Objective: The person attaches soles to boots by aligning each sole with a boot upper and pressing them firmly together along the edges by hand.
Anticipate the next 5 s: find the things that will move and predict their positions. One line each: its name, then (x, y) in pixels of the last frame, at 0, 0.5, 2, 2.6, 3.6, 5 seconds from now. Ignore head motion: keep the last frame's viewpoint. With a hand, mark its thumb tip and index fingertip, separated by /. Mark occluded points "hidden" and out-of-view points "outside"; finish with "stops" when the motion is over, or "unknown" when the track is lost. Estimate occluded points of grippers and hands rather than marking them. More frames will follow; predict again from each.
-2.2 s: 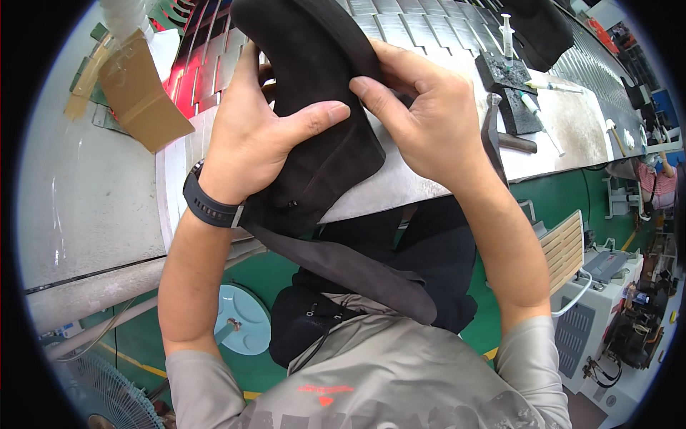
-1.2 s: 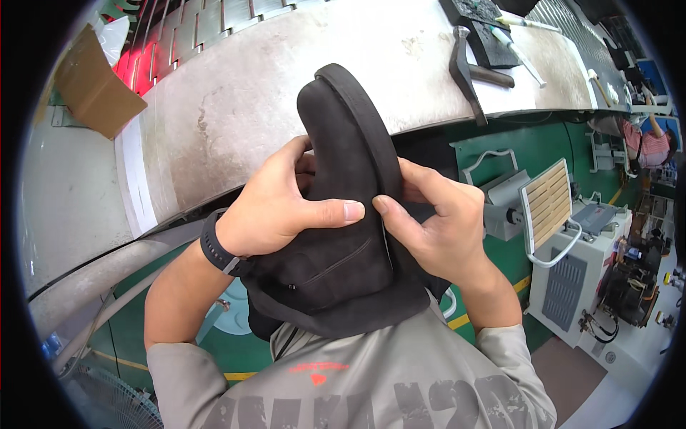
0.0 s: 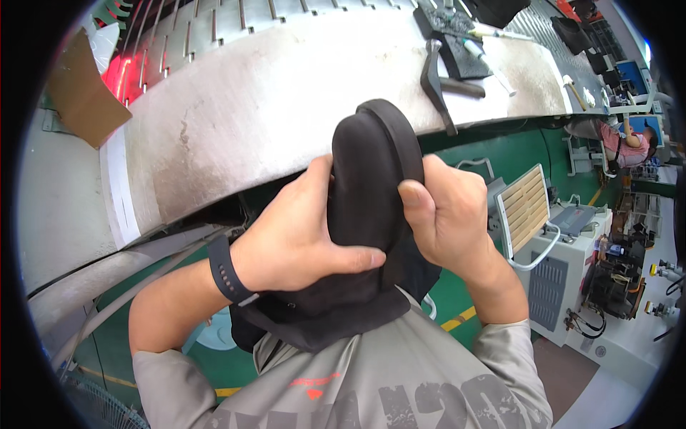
black suede boot: (362, 220) (321, 68) (263, 120) (252, 118) (257, 102) (271, 114)
black rubber sole: (409, 177) outside (326, 92) (322, 75) (310, 71) (327, 75)
right hand: (389, 179)/(430, 195) (606, 239)/(453, 33) (357, 172)/(393, 159) (360, 163)/(397, 161) (341, 151)/(373, 145) (310, 137)/(336, 63)

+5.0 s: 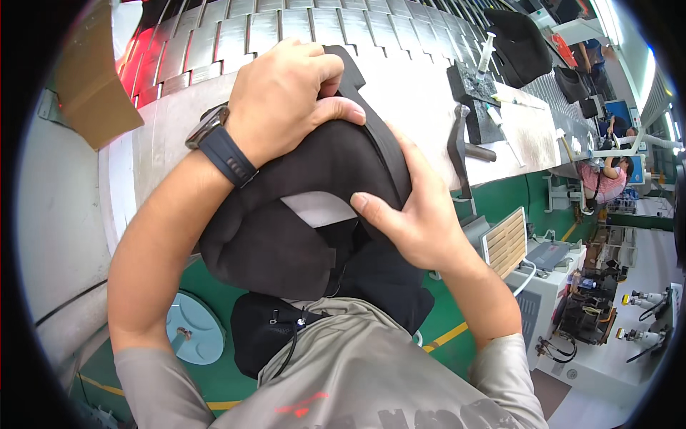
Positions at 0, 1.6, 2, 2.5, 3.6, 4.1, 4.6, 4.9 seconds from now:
black suede boot: (316, 161) (326, 85) (328, 84) (361, 94) (459, 303) (428, 319) (411, 240) (333, 197)
black rubber sole: (381, 134) (428, 87) (411, 78) (448, 78) (491, 282) (460, 294) (465, 261) (403, 206)
left hand: (348, 108)/(317, 86) (408, 73)/outside (382, 19)/outside (382, 70)/outside (401, 347)/(389, 277) (381, 343)/(373, 287) (366, 283)/(377, 215) (346, 264)/(368, 224)
right hand: (358, 195)/(387, 120) outside outside outside (535, 337)/(513, 249) (509, 354)/(488, 318) (481, 345)/(489, 295) (395, 292)/(430, 214)

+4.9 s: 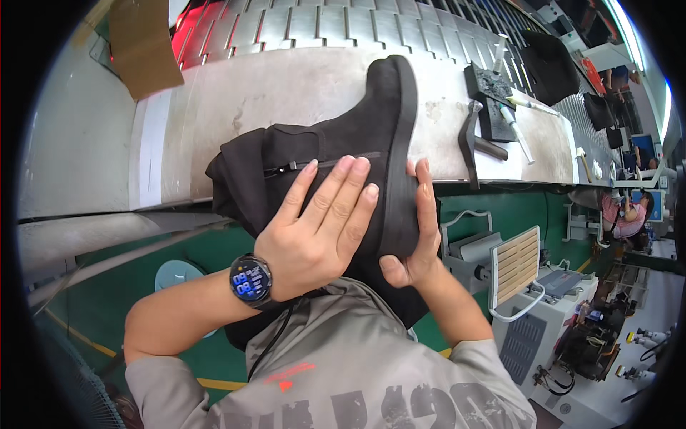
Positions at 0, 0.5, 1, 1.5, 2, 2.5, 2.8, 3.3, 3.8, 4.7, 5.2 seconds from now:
black suede boot: (338, 150) (380, 152) (358, 171) (362, 150) (372, 147) (388, 148) (402, 137) (395, 147) (369, 155) (385, 154) (353, 130)
black rubber sole: (401, 166) (418, 134) (401, 149) (401, 151) (407, 138) (419, 136) (423, 140) (411, 145) (406, 150) (419, 137) (408, 138)
left hand: (343, 218)/(367, 177) (379, 169)/(372, 90) (371, 125)/(379, 79) (372, 163)/(378, 80) (368, 160)/(376, 84) (377, 168)/(379, 84) (407, 197)/(382, 82) (401, 179)/(376, 78) (352, 186)/(369, 87) (418, 160)/(381, 80) (390, 251)/(383, 146)
right hand: (387, 254)/(426, 176) (423, 158)/(424, 131) (431, 156)/(409, 131) (406, 169)/(407, 159) (421, 153)/(434, 139) (398, 153)/(419, 174) (429, 114)/(411, 127) (401, 112)/(426, 132) (404, 189)/(405, 216) (422, 19)/(388, 43) (401, 19)/(385, 44)

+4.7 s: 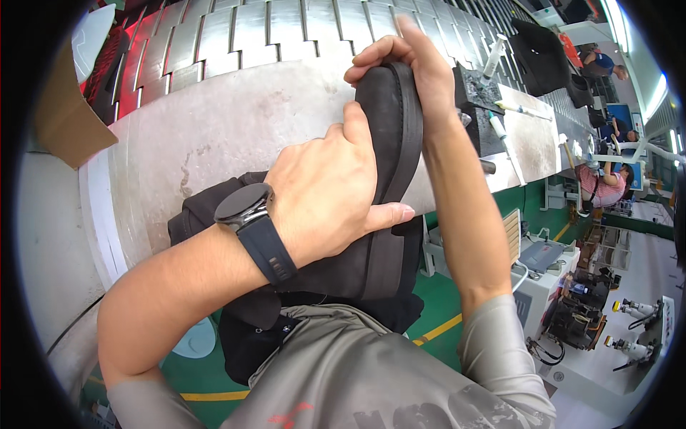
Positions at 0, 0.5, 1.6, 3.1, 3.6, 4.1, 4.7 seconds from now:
black suede boot: (359, 209) (319, 194) (320, 199) (326, 160) (319, 161) (444, 225) (423, 322)
black rubber sole: (399, 184) (387, 194) (393, 194) (398, 159) (389, 165) (548, 208) (478, 298)
left hand: (398, 211)/(347, 109) (376, 310)/(359, 220) (354, 95)/(317, 116) (305, 69)/(316, 44) (323, 57)/(291, 72) (362, 293)/(434, 140) (392, 361)/(404, 350)
right hand: (400, 21)/(353, 53) (371, 22)/(349, 56) (421, 61)/(359, 78) (368, 252)/(414, 183) (364, 108)/(381, 138) (539, 316)/(528, 73) (490, 376)/(494, 326)

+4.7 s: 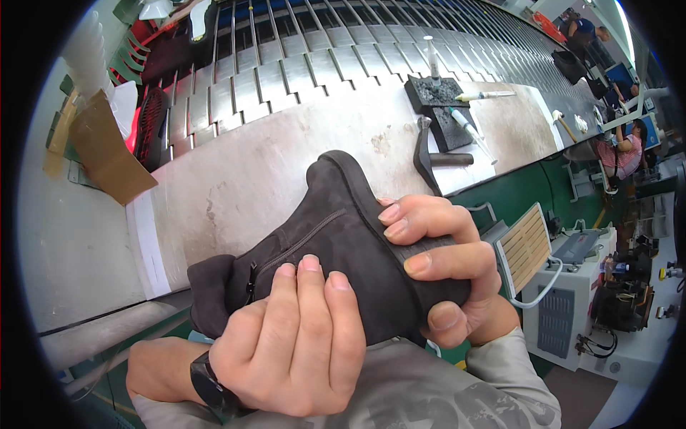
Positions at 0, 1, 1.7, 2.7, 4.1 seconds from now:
black suede boot: (332, 247) (361, 287) (331, 287) (331, 282) (381, 92)
black rubber sole: (384, 231) (411, 240) (336, 181) (337, 193) (339, 171)
left hand: (326, 292)/(321, 271) (411, 376)/(414, 368) (324, 238)/(308, 145) (319, 166)/(354, 183) (249, 166)/(248, 153)
right hand: (433, 321)/(413, 258) (411, 326)/(419, 268) (356, 301)/(381, 267) (353, 305)/(369, 269) (400, 165)/(395, 132)

